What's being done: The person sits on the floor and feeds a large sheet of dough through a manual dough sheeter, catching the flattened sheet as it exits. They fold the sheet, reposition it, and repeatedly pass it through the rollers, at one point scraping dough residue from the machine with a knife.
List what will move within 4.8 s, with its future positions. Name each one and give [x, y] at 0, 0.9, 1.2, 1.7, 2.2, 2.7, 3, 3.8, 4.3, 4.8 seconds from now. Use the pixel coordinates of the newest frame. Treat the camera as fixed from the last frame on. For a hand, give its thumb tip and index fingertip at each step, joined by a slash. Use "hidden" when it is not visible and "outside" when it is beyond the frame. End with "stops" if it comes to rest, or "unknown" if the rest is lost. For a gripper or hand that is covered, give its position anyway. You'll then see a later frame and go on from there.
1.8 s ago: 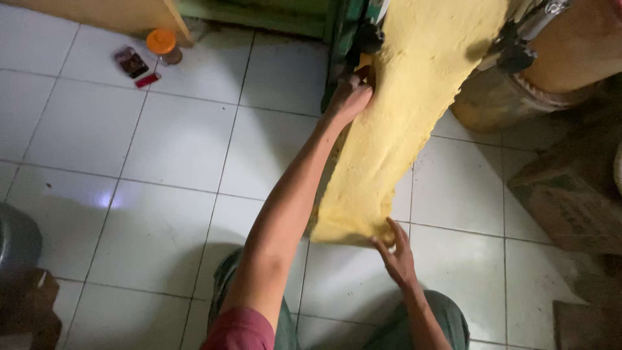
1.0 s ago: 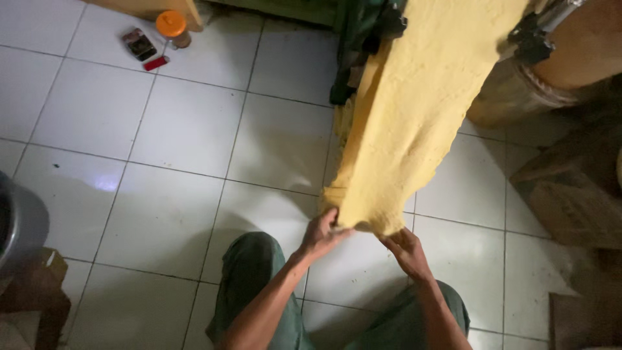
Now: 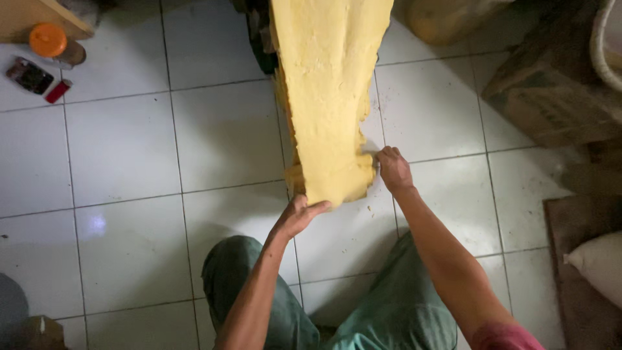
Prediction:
yellow dough sheet: [328, 92] [326, 83] [341, 84] [339, 62] [331, 45] [334, 50] [334, 74] [350, 72] [362, 80] [378, 61]
left hand: [330, 205]/[329, 197] [323, 179]/[319, 166] [376, 207]/[380, 192] [341, 174]/[343, 159] [314, 152]/[311, 135] [317, 162]/[313, 149] [311, 159]/[314, 150] [312, 126]/[313, 118] [365, 190]/[384, 193] [379, 213]/[391, 206]
right hand: [382, 158]/[376, 156] [313, 219]/[312, 204] [349, 233]/[342, 224] [395, 179]/[394, 177] outside [357, 174]/[366, 135] [354, 176]/[354, 163] [386, 183]/[376, 179] [417, 104]/[385, 108] [357, 175]/[336, 181]

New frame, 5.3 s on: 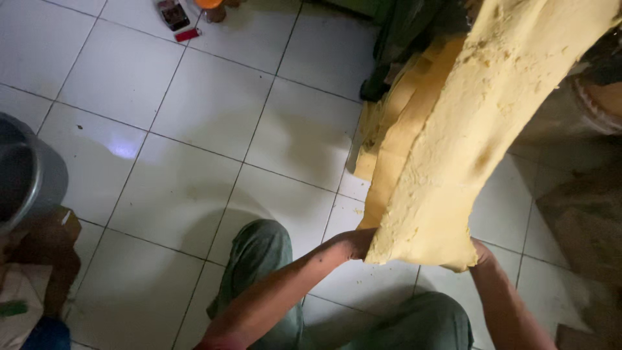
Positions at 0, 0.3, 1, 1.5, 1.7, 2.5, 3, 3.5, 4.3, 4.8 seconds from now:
yellow dough sheet: [466, 131] [467, 138] [468, 143] [490, 141] [483, 147] [469, 139] [463, 116] [464, 106] stops
left hand: [400, 251]/[413, 241] [404, 251]/[424, 240] [393, 142]/[391, 117] [465, 109]/[468, 110] [444, 157]/[445, 159] [434, 118]/[440, 100] [378, 175]/[373, 157] [412, 141]/[407, 133] [423, 138]/[421, 131] [423, 126]/[420, 125]
right hand: [438, 222]/[407, 217] [445, 218]/[413, 214] [444, 217]/[418, 204] [479, 217]/[455, 199] [469, 220]/[448, 203] [438, 219]/[422, 202] [452, 182]/[440, 162] [441, 166]/[445, 145] [452, 155]/[454, 148] [452, 140]/[453, 132]

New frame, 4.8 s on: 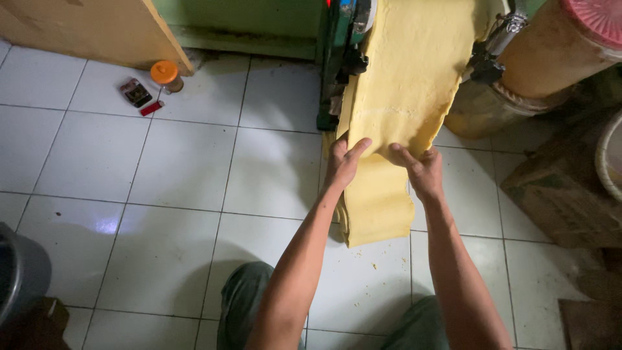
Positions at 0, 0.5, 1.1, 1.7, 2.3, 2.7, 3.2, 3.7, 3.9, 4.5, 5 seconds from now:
yellow dough sheet: [400, 112] [399, 112] [392, 130] [386, 150] [386, 150] [386, 150] [386, 150] [386, 150] [386, 150] [386, 150] [386, 185]
left hand: [369, 140]/[368, 140] [374, 127]/[372, 121] [377, 106]/[372, 103] [320, 246]/[311, 232] outside/[375, 337] [326, 272]/[324, 259] [297, 258]/[277, 242] [303, 252]/[283, 239] [300, 255]/[280, 242] [301, 252]/[282, 239] [364, 175]/[354, 132]
right hand: [396, 146]/[396, 139] [403, 132]/[404, 127] [441, 162]/[458, 146] [354, 302]/[386, 318] [389, 265]/[418, 269] [451, 219]/[469, 212] [468, 190]/[487, 181] [402, 202]/[405, 184] [458, 190]/[465, 178] [413, 228]/[411, 215] [386, 181]/[396, 142]

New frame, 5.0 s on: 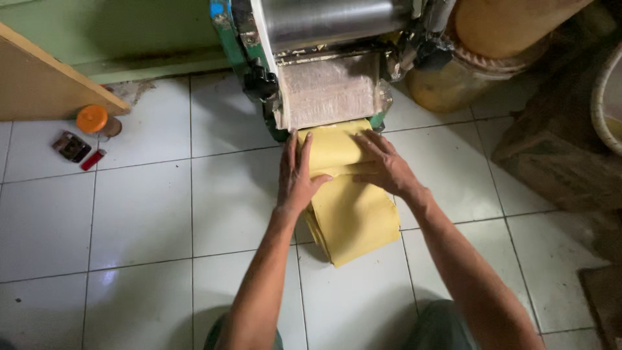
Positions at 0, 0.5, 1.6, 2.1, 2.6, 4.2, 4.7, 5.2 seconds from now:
yellow dough sheet: [350, 192] [348, 187] [347, 195] [314, 249] [333, 237] stops
left hand: [331, 179]/[307, 136] [328, 213]/[324, 189] [316, 152]/[295, 146] [273, 286]/[274, 289] [245, 306]/[227, 304] outside unknown
right hand: [358, 179]/[358, 135] [393, 200]/[386, 180] [362, 156]/[362, 152] [287, 227]/[278, 209] [359, 186]/[352, 176] [460, 298]/[467, 283] outside outside

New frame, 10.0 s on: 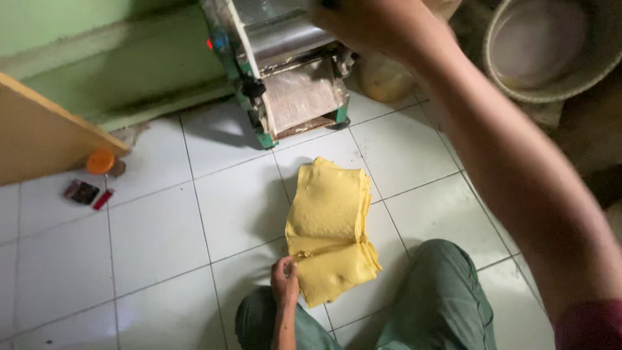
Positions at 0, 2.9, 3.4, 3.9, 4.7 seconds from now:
left hand: [295, 258]/[289, 252] [295, 264]/[291, 257] [293, 267]/[288, 260] [293, 272]/[288, 265] [293, 276]/[288, 270]

